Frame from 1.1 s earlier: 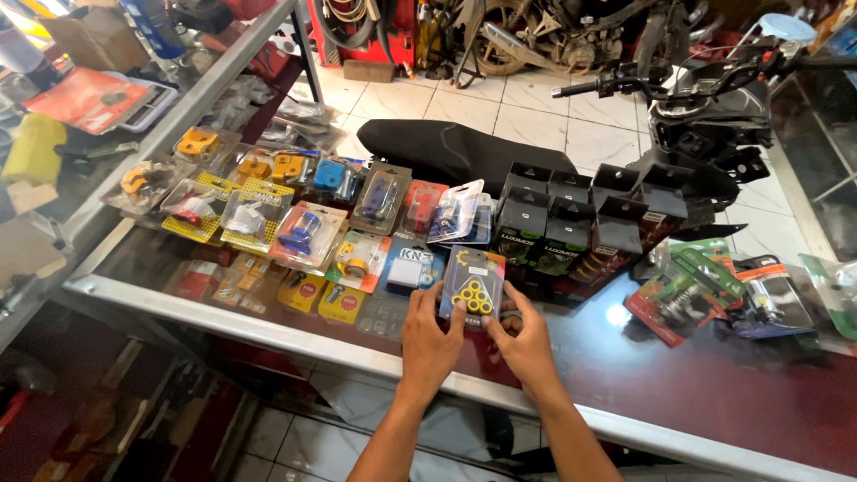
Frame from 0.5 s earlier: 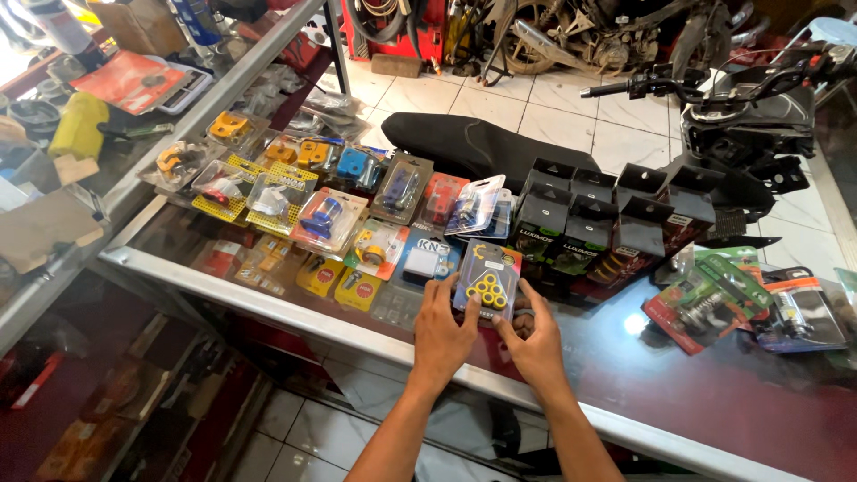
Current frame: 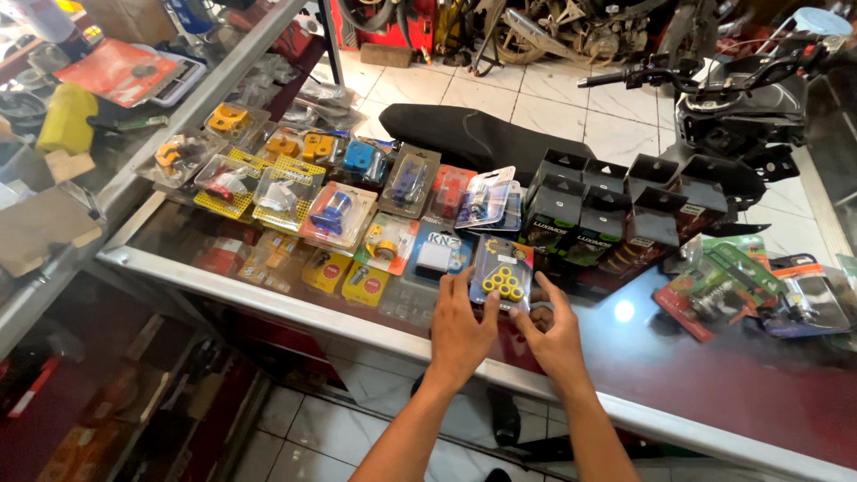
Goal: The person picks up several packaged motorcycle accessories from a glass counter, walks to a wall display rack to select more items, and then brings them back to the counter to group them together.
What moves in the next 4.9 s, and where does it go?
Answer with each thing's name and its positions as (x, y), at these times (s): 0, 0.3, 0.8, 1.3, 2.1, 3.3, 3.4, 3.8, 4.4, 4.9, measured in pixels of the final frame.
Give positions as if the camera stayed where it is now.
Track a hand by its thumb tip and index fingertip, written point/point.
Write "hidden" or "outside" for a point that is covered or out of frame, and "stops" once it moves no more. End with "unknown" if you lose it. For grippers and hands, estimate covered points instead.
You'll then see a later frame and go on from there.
yellow blister pack with silver part: (283, 195) (283, 195) (283, 195) (283, 195) (270, 202) (245, 260) (245, 260) (245, 260) (251, 257) (238, 201)
left hand: (494, 294)/(471, 268) (484, 297)/(458, 270) (260, 209)/(241, 196) (189, 184)/(163, 158) (267, 229)/(265, 195) (379, 287)/(386, 254) (393, 294)/(401, 260) (416, 302)/(427, 268) (300, 265)/(229, 242) (263, 229)/(219, 185)

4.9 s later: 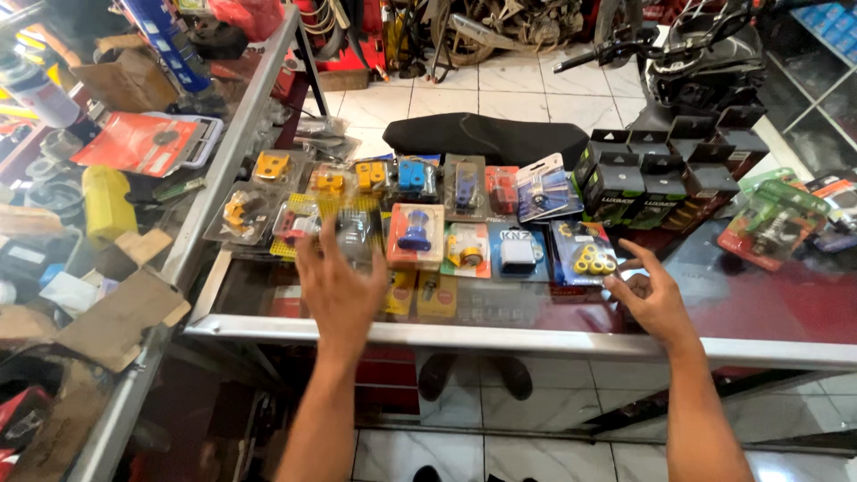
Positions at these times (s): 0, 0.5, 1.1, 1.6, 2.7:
yellow blister pack with silver part: (351, 230) (363, 215) (364, 216) (374, 216) (367, 219)
left hand: (375, 252)/(331, 218) (379, 227)/(342, 194) (377, 219)/(342, 200) (387, 218)/(349, 213) (389, 235)/(338, 199)

